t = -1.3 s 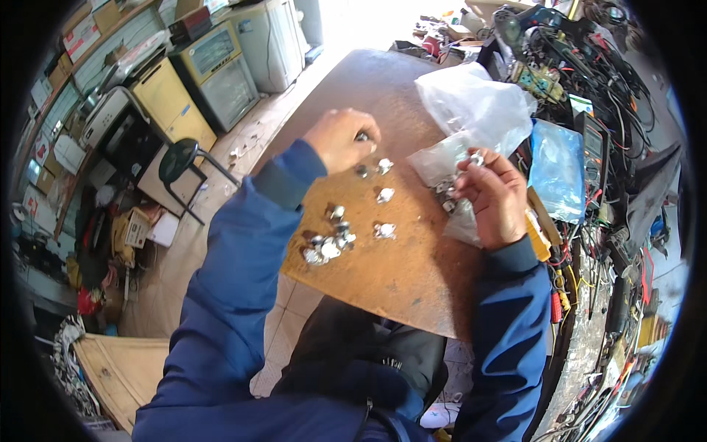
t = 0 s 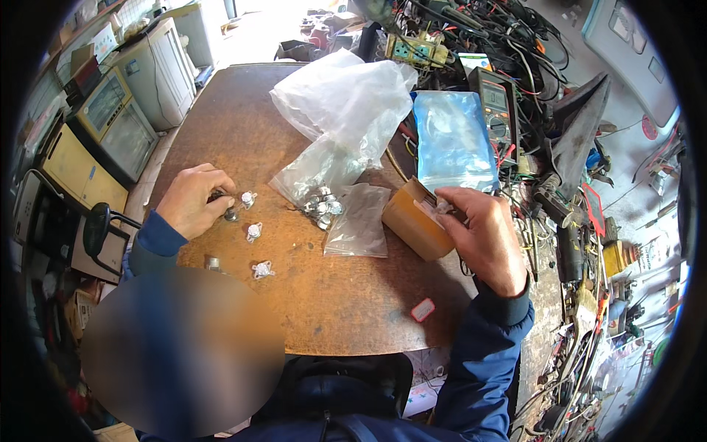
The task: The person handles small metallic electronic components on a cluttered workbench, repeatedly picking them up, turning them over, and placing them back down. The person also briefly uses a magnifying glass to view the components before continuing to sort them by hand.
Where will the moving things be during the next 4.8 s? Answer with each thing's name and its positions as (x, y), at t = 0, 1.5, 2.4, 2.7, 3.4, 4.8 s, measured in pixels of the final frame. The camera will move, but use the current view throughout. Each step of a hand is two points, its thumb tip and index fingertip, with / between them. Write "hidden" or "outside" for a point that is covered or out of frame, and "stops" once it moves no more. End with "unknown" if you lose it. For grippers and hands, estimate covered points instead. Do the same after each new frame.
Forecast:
white thermostat switch with metal flange: (227, 296) (227, 296) (227, 296) (227, 296) (239, 276) (261, 211)
black and silver thermostat switch: (217, 197) (224, 181) (253, 208) stops
silver disc thermostat switch: (231, 287) (231, 287) (262, 262) (269, 265) stops
left hand: (229, 201)/(228, 190) (239, 174)/(246, 168) (233, 167)/(234, 168) (185, 235)/(181, 211) (239, 283)/(236, 268) (249, 210)/(272, 208)
right hand: (446, 216)/(442, 195) (248, 284)/(242, 261) (267, 267)/(257, 251) (292, 216)/(292, 208) (296, 215)/(295, 206) (273, 222)/(264, 202)

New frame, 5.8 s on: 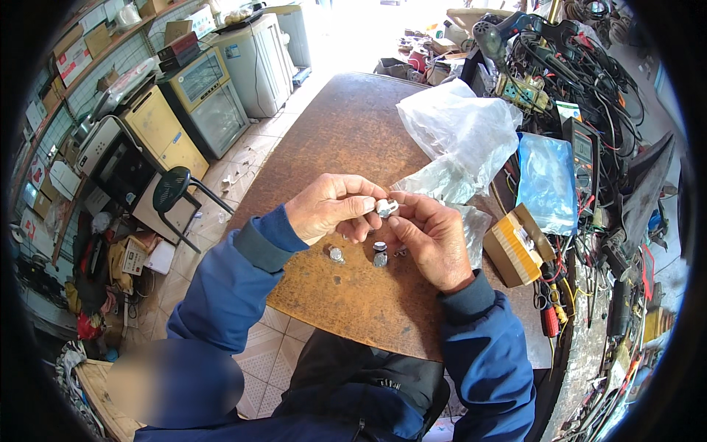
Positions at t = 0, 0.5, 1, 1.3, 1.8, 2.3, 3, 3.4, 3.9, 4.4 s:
white thermostat switch with metal flange: (386, 207) (388, 204) (388, 204) (389, 206) (385, 206) (358, 164) (359, 165) (344, 156) (330, 199) (333, 211)
silver disc thermostat switch: (380, 260) (380, 260) (380, 260) (380, 260) (380, 260) (380, 260) (391, 254) (404, 242) (400, 247) (400, 247)
black and silver thermostat switch: (380, 246) (380, 246) (380, 246) (380, 246) (380, 246) (380, 246) (380, 247) (390, 234) stops
left hand: (371, 201)/(383, 199) (375, 202)/(382, 196) (374, 202)/(379, 197) (376, 202)/(383, 199) (381, 212)/(392, 194) (354, 163)/(362, 159) (356, 165)/(362, 161) (340, 152)/(352, 152) (349, 205)/(347, 198) (349, 221)/(349, 210)
right hand: (391, 222)/(386, 198) (393, 219)/(388, 194) (390, 224)/(387, 193) (396, 215)/(386, 200) (401, 207)/(388, 213) (436, 197)/(431, 195) (382, 259)/(394, 246) (395, 245)/(400, 233) (402, 231)/(408, 216) (401, 228)/(405, 215)

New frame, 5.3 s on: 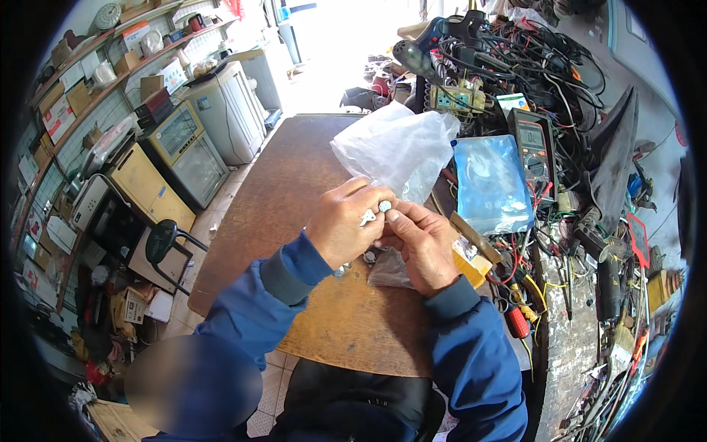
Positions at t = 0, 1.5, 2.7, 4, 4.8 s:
red fly swatter with wooden handle: (642, 271) (642, 271) (642, 271) (631, 351) (641, 340)
white thermostat switch with metal flange: (368, 218) (322, 202) (308, 194) (299, 197) (290, 191)
left hand: (381, 211)/(390, 196) (347, 200)/(339, 192) (329, 190)/(325, 187) (317, 195)/(315, 190) (309, 184)/(308, 181)
right hand: (393, 212)/(378, 205) (385, 225)/(381, 215) unknown

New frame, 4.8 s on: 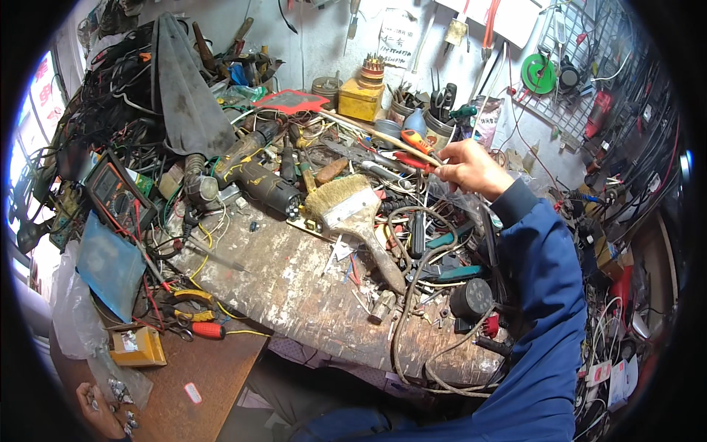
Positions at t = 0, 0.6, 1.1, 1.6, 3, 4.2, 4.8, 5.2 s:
red fly swatter with wooden handle: (398, 144) (407, 170) (407, 170) (407, 170) (372, 140) (386, 170) (349, 209) (345, 223)
wide paintbrush: (353, 219) (301, 215) (306, 253) stops
orange-handled screwdriver: (418, 144) (337, 201) stops
long clear plastic sleeve: (481, 184) (481, 184) (481, 184) (481, 184) hidden (452, 203) (427, 241) (429, 214)
white thermostat switch with metal flange: (94, 402) (96, 405) hidden hidden (115, 417) hidden hidden hidden
right hand: (437, 175)/(437, 167) (333, 268)/(312, 219) (495, 195)/(486, 169) (643, 253)/(632, 228) (372, 177)/(378, 172) (437, 199)/(450, 189) (395, 251)/(396, 226) (410, 279)/(431, 247)

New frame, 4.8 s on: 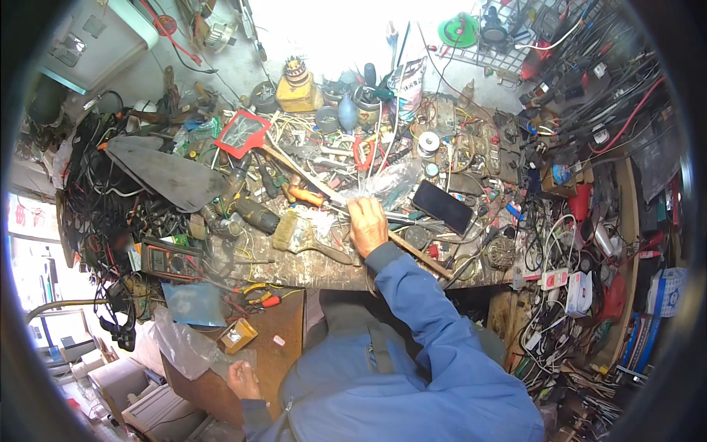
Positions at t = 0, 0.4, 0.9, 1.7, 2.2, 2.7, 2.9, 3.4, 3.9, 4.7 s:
red fly swatter with wooden handle: (320, 186) (322, 194) (353, 157) (350, 141) stops
black smartphone: (443, 207) (443, 207) (443, 207) (443, 207) (437, 201) (505, 218) (509, 216) (492, 204) (504, 219) (504, 219)
long clear plastic sleeve: (387, 183) (385, 158) (385, 158) (385, 158) (385, 158) (385, 158) (385, 158) (385, 158) (363, 151) (370, 162)
left hand: (245, 365)/(244, 365) (245, 361)/(242, 360) (252, 362)/(249, 360) (255, 348)/(253, 346) (256, 354)/(253, 352) (257, 356)/(255, 354) (258, 356)/(256, 354) (263, 362)/(261, 360) (259, 370)/(258, 368) (251, 358)/(251, 356)
right hand: (357, 216)/(352, 202) (370, 233)/(378, 212) (432, 186)/(437, 181) (367, 298)/(369, 294) (450, 226)/(458, 196) (510, 240)/(525, 214) (515, 238)/(529, 213) (492, 209)/(495, 191) (364, 172)/(367, 150) (403, 177)/(399, 171)

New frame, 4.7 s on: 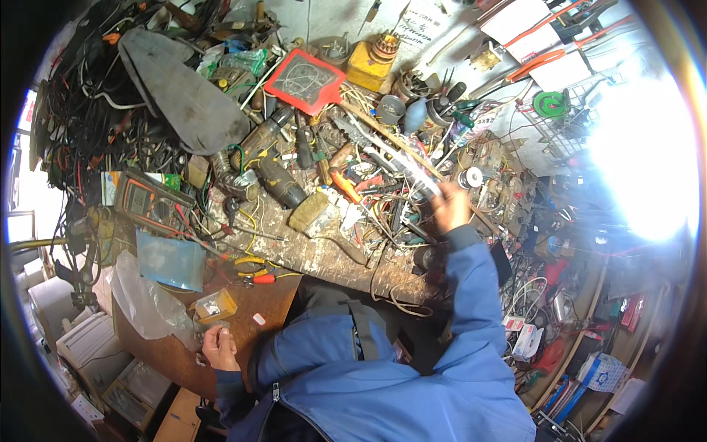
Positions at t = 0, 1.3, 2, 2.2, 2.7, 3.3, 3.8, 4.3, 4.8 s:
large translucent white plastic bag: (146, 303) (146, 303) (146, 303) (146, 303) (145, 300) (139, 297) (134, 337) stops
blue zip bag: (170, 261) (170, 261) (169, 259) (168, 246) (279, 246) (310, 286) (289, 288) (278, 288) (273, 285)
long clear plastic sleeve: (403, 164) (421, 205) stops
white thermostat switch with metal flange: hidden hidden hidden hidden hidden hidden hidden (142, 363) (121, 367)
left hand: (224, 331)/(223, 329) (231, 340)/(228, 337) (237, 377)/(234, 375) (232, 374)/(229, 370) (174, 333)/(190, 334) (154, 325)/(158, 323) (142, 365)/(144, 360) (130, 359)/(132, 354) (108, 359)/(111, 358)
right hand: (436, 196)/(434, 189) (301, 266)/(298, 256) (201, 244)/(203, 233) (204, 229)/(206, 226) (344, 230)/(349, 231) (367, 271)/(370, 271) (345, 265)/(348, 266) (335, 263)/(341, 266) (330, 261)/(335, 262)

